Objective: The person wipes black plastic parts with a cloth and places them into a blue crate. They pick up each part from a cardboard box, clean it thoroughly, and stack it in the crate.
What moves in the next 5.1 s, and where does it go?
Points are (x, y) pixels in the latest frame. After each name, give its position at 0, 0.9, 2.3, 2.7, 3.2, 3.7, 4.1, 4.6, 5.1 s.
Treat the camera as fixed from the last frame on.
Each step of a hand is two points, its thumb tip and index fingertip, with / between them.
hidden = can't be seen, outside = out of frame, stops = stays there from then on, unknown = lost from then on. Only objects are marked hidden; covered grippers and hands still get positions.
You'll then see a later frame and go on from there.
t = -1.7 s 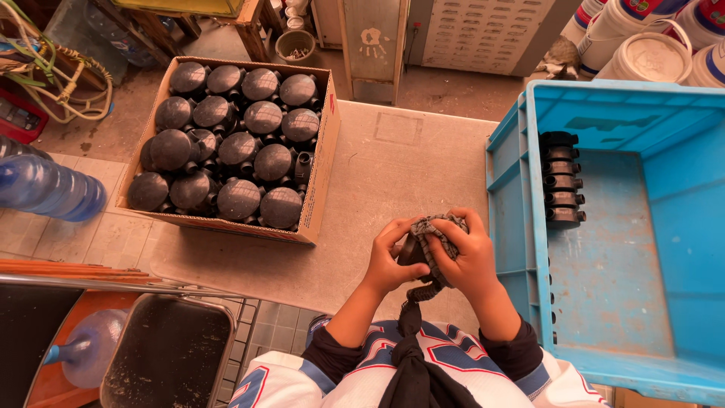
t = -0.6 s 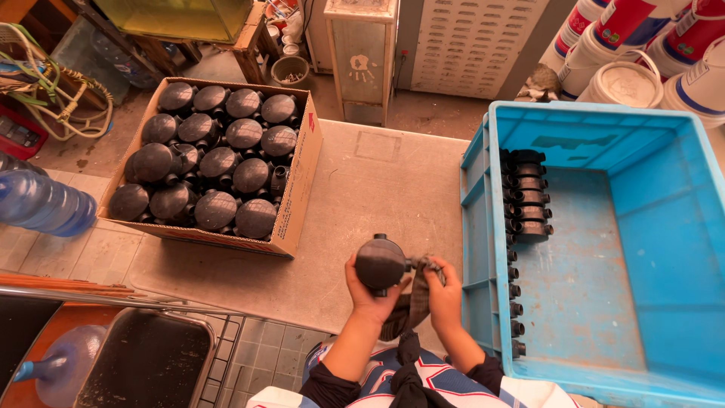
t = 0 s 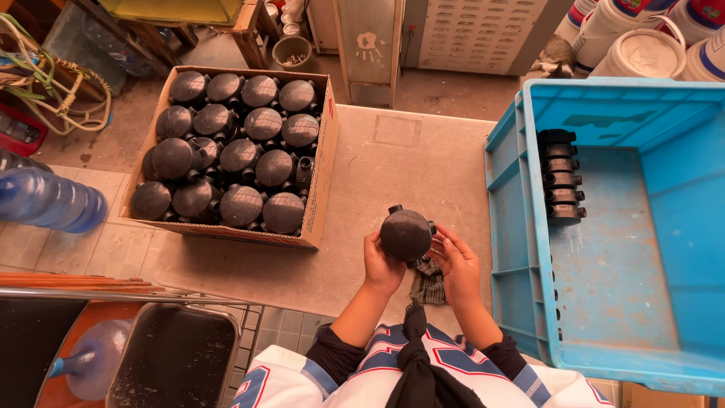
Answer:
round black plastic part: (406, 235) (399, 238) (380, 244) (432, 265) (607, 251) (607, 240) (586, 235) (577, 227) (571, 229)
left hand: (378, 232)/(398, 226) (415, 287)/(376, 218) (392, 291)/(353, 227) (436, 297)/(434, 271) (582, 323)/(583, 254) (625, 259)/(574, 235) (604, 251)/(552, 232) (607, 244)/(552, 230) (609, 243)/(552, 232)
right hand: (448, 248)/(441, 234) (435, 251)/(444, 224) (424, 259)/(417, 234) (452, 284)/(437, 244) (581, 278)/(624, 238) (587, 257)/(600, 236) (582, 253)/(580, 228) (587, 229)/(576, 220) (558, 241)/(566, 230)

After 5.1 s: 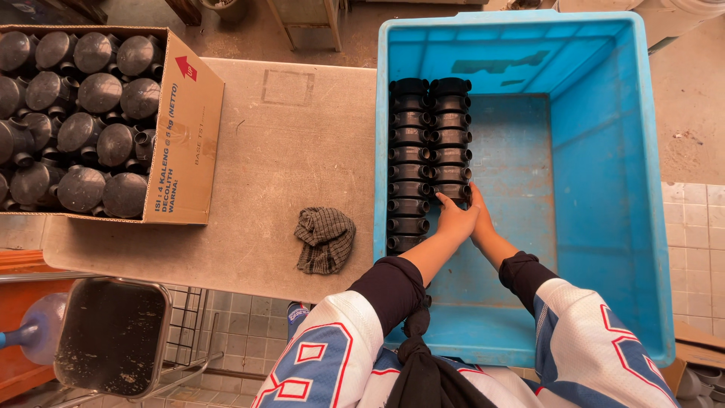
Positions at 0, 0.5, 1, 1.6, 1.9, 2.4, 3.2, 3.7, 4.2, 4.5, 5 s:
gray checked cloth: (325, 239) (325, 239) (325, 239) (325, 239) (325, 239) (325, 239) (325, 239) (307, 227) (250, 173) (287, 183) (221, 198)
round black plastic part: (5, 144) (5, 144) (5, 144) (5, 144) (5, 144) (28, 144) (205, 188) (235, 204) (259, 221) (255, 215) (232, 220)
left hand: (481, 210)/(438, 198) (486, 216)/(442, 203) (371, 187)/(365, 172) (132, 175)/(146, 167) (13, 169)/(17, 171) (21, 141)/(16, 142) (206, 192)/(214, 170) (224, 203)/(251, 187) (255, 217)/(276, 195) (239, 213)/(271, 185) (221, 194)/(257, 185)
right hand: (451, 205)/(467, 191) (471, 203)/(481, 191) (502, 182)/(507, 164) (197, 171)/(208, 161) (112, 148)/(130, 140) (55, 137)/(64, 118) (281, 206)/(296, 185) (317, 218)/(322, 212) (253, 185)/(258, 173) (318, 176)/(323, 158) (229, 226)/(235, 212)

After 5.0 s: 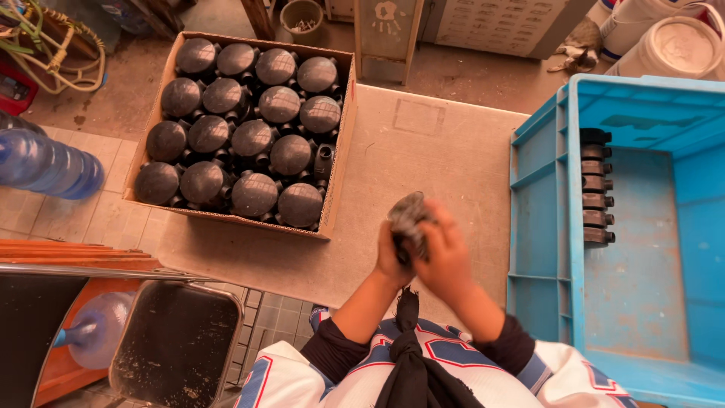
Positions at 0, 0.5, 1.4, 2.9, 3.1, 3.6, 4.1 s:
gray checked cloth: (410, 219) (411, 238) (462, 213) (467, 242) (474, 240) (459, 268) (440, 255)
round black plastic part: (406, 240) (412, 219) (429, 244) (436, 255) (440, 229) (430, 239) (435, 233)
left hand: (392, 214)/(423, 209) (391, 221)/(421, 197) (425, 261)/(444, 217) (422, 293)/(442, 231) (406, 234)/(422, 218) (400, 227)/(434, 207) (396, 221)/(437, 197)
right hand: (404, 246)/(418, 233) (406, 272)/(399, 251) (460, 208)/(453, 200) (465, 225)/(454, 217) (487, 229)/(478, 216) (441, 278)/(457, 258) (421, 257)/(426, 242)

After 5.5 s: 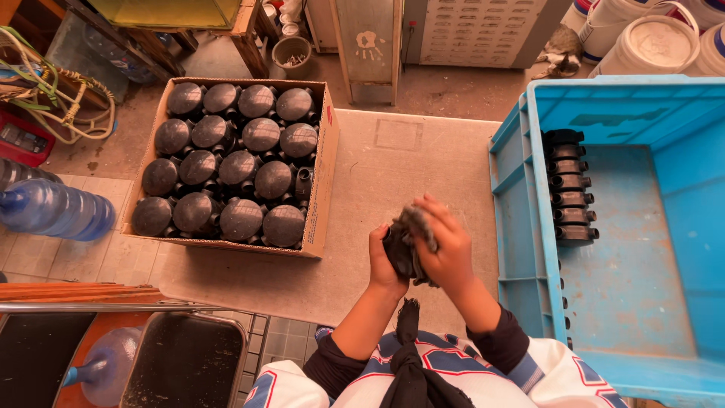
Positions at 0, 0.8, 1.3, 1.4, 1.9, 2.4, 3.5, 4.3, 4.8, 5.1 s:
gray checked cloth: (418, 236) (432, 256) (438, 267) (463, 261) (433, 255) (486, 232) (419, 258) (418, 252) (452, 242) (454, 242)
round black plastic part: (403, 249) (410, 264) (405, 251) (402, 243) (417, 238) (418, 236) (412, 237) (412, 250) (404, 250) (401, 256)
left hand: (384, 225)/(410, 227) (415, 316)/(421, 245) (418, 295)/(419, 233) (389, 265)/(410, 224) (407, 244)/(416, 216) (419, 244)/(403, 218) (384, 225)/(407, 216) (394, 225)/(412, 226) (383, 230)/(390, 237) (381, 237)/(386, 245)
right hand: (413, 231)/(410, 217) (427, 256)/(431, 245) (431, 266)/(431, 252) (469, 259)/(464, 245) (421, 257)/(433, 232) (508, 204)/(516, 197) (423, 272)/(414, 261) (419, 268)/(402, 259) (451, 255)/(438, 246) (459, 249)/(442, 244)

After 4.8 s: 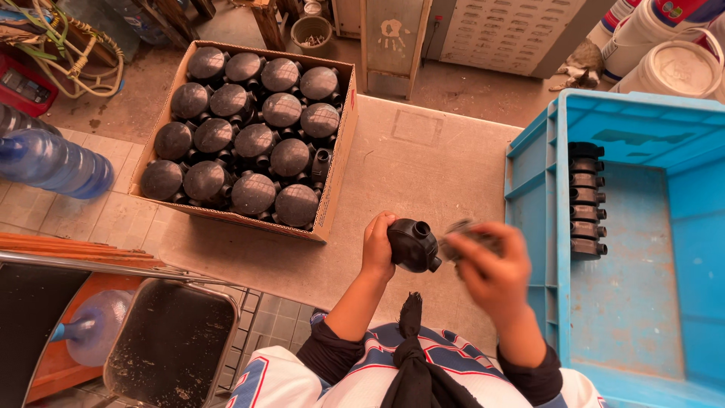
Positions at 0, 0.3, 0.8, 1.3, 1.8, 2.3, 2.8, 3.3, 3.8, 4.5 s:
gray checked cloth: (469, 243) (469, 243) (442, 258) (464, 240) (438, 239) (441, 246) (437, 235) (453, 261) (468, 261) (481, 288)
round black plastic part: (413, 245) (412, 251) (387, 226) (394, 233) (409, 232) (396, 223) (407, 228) (415, 255) (420, 256) (444, 266)
left hand: (395, 222)/(401, 230) (393, 229)/(397, 238) (370, 219)/(374, 227) (373, 222)/(378, 233) (381, 235)/(397, 231) (351, 216)/(379, 221) (360, 205)/(390, 220) (382, 208)/(410, 234) (401, 214)/(413, 239) (427, 224)/(439, 250)
right hand: (465, 255)/(454, 244) (472, 250)/(457, 243) (440, 270)/(431, 259) (465, 249)/(452, 240) (438, 254)/(428, 235) (441, 268)/(428, 254) (445, 245)/(434, 226) (454, 255)/(441, 249) (484, 252)/(470, 256) (484, 304)/(468, 311)

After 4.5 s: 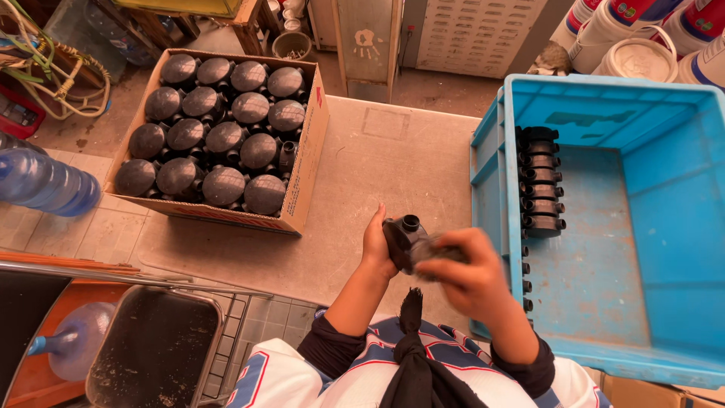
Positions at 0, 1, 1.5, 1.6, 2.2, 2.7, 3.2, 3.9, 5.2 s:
gray checked cloth: (433, 255) (458, 245) (428, 221) (433, 212) (397, 229) (355, 207) (346, 221) (358, 235) (407, 249)
round black plastic part: (406, 244) (389, 245) (409, 230) (407, 225) (387, 217) (381, 209) (369, 205) (373, 216) (366, 217)
left hand: (387, 206)/(399, 229) (389, 228)/(404, 231) (402, 225)/(406, 225) (403, 221)/(406, 221) (388, 223)/(383, 189) (345, 199)/(386, 187) (321, 197)/(360, 184) (341, 194)/(376, 194) (348, 198)/(378, 214)
right hand: (436, 270)/(421, 277) (478, 227)/(474, 218) (437, 210)/(437, 201) (433, 213)/(438, 207) (408, 207)/(414, 191) (353, 232)/(338, 215) (344, 248)/(331, 235) (361, 252)/(352, 248) (420, 221)/(422, 221)

